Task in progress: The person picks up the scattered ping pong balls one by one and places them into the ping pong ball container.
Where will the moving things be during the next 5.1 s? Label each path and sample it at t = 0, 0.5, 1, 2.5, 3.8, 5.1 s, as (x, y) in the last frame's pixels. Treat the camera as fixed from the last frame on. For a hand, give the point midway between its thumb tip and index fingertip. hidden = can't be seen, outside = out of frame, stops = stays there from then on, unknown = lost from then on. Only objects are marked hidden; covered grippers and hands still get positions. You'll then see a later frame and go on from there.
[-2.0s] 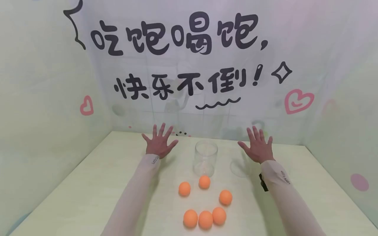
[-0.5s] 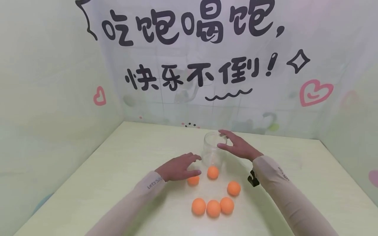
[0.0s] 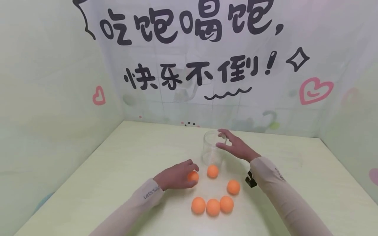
orange ping pong ball: (193, 178) (192, 179) (192, 170) (206, 132) (214, 137) (216, 159)
left hand: (191, 177) (190, 179) (190, 172) (203, 133) (213, 138) (212, 140)

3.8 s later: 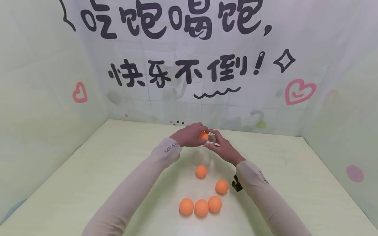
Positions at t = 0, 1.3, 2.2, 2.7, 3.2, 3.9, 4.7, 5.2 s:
orange ping pong ball: (203, 136) (205, 159) stops
orange ping pong ball: (201, 172) (201, 172) (201, 172) (201, 172) (202, 173) (202, 174) (198, 172) (193, 168)
left hand: (202, 138) (201, 140) (196, 146) (193, 155) (198, 170) (199, 176) (195, 173) (191, 170)

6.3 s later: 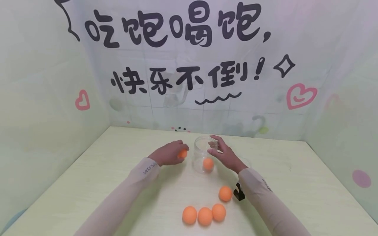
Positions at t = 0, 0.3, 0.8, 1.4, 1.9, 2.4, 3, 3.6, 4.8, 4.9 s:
orange ping pong ball: (182, 153) (184, 143) (187, 138) (193, 135) (205, 137) (206, 139) (206, 143) (203, 153) (198, 160) (198, 160)
left hand: (180, 155) (182, 145) (185, 139) (192, 137) (202, 140) (203, 142) (203, 146) (204, 145) (201, 147) (200, 148)

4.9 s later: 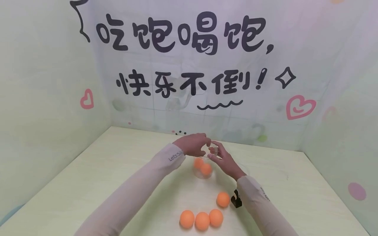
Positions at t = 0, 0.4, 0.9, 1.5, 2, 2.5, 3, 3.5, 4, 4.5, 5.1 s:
orange ping pong ball: (187, 220) (187, 220) (187, 220) (187, 220) (187, 220) (187, 220) (187, 220) (189, 219) (189, 216) (188, 205) (186, 183)
left hand: (202, 151) (201, 157) (198, 164) (197, 173) (196, 190) (194, 207) (191, 214) (186, 220) (185, 217) (184, 206) (183, 184)

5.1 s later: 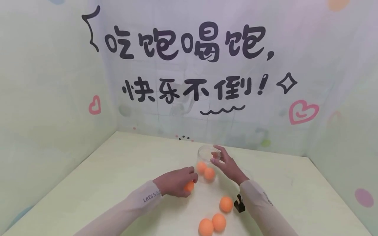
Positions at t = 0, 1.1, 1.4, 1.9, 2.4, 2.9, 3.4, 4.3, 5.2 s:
orange ping pong ball: (188, 186) (191, 149) (196, 146) (207, 149) (208, 152) (209, 152) (210, 163) stops
left hand: (186, 187) (189, 151) (194, 148) (203, 151) (206, 154) (207, 154) (207, 155) (206, 151) (201, 151)

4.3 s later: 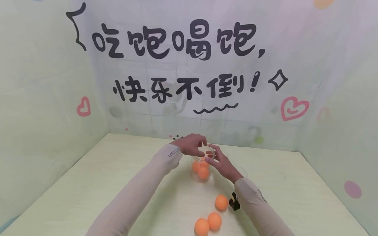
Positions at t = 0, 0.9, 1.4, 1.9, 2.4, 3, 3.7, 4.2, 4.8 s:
right hand: (201, 151) (201, 151) (201, 151) (201, 151) (201, 150) (205, 155) (209, 173) (210, 194) (213, 207)

